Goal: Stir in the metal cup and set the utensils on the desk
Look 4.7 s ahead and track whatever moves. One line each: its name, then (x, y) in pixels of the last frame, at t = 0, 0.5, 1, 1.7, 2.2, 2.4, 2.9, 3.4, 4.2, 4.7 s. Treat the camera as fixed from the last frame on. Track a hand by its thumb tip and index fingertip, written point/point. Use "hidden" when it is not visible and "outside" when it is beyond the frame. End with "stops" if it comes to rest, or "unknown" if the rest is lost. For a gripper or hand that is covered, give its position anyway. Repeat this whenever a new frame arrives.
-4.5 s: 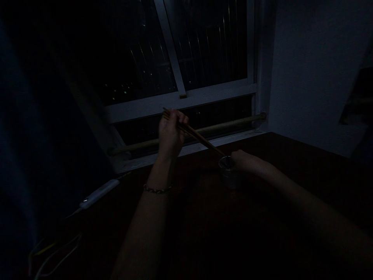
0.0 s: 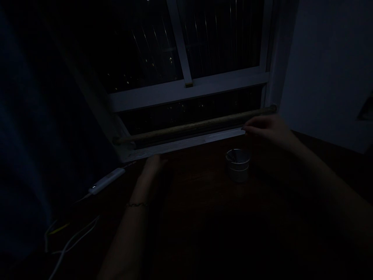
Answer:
white soup spoon: hidden hidden hidden (235, 153) (238, 126) (227, 137) (152, 176) (154, 185) stops
left hand: (168, 162)/(166, 162) (225, 159)/(228, 160) (227, 159)/(230, 160) (232, 145)/(233, 146) (228, 136)/(225, 127) (226, 145)/(221, 142) (154, 169)/(148, 169) (156, 177)/(154, 177) (157, 180)/(155, 177) (176, 163)/(172, 164)
right hand: (243, 128)/(243, 130) (239, 160)/(235, 160) (238, 159)/(238, 162) (236, 152)/(235, 153) (250, 120)/(244, 119) (232, 135)/(228, 133) (227, 141)/(224, 146) (229, 139)/(228, 144) (232, 147)/(233, 145) (238, 162)/(238, 159)

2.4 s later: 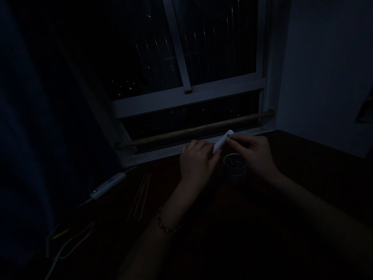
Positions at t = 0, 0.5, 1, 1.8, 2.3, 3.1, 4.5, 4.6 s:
white soup spoon: (220, 144) (152, 181) (154, 190) stops
left hand: (222, 151)/(217, 147) (154, 174)/(148, 174) (155, 182)/(153, 181) (156, 184)/(155, 182) (175, 168)/(171, 169) (230, 157)/(228, 164) (117, 167)/(118, 174) (123, 170)/(121, 176)
right hand: (227, 141)/(223, 139) (222, 147)/(220, 152) (224, 145)/(224, 149) (228, 152)/(229, 150) (235, 167)/(235, 164) (235, 164)/(235, 163) (232, 151)/(233, 153) (229, 154)/(231, 155)

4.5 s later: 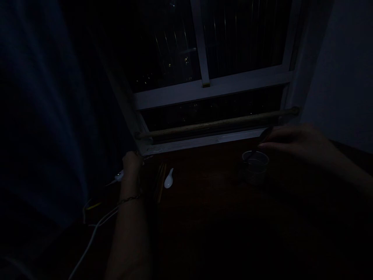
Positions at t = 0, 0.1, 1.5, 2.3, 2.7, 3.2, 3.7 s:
metal spoon: (255, 150) (251, 152) (250, 155) (244, 165) (237, 168) (235, 176) hidden
left hand: (139, 154)/(140, 160) (144, 157)/(142, 162) (179, 163)/(179, 164) (178, 167)/(179, 169) (178, 168)/(179, 170) (217, 156)/(219, 157) (223, 167)/(221, 164)
right hand: (261, 145)/(260, 148) (258, 147)/(257, 150) (253, 151)/(253, 154) (245, 155)/(246, 157) (240, 155)/(243, 158) (237, 163)/(239, 163) (231, 162)/(227, 158)

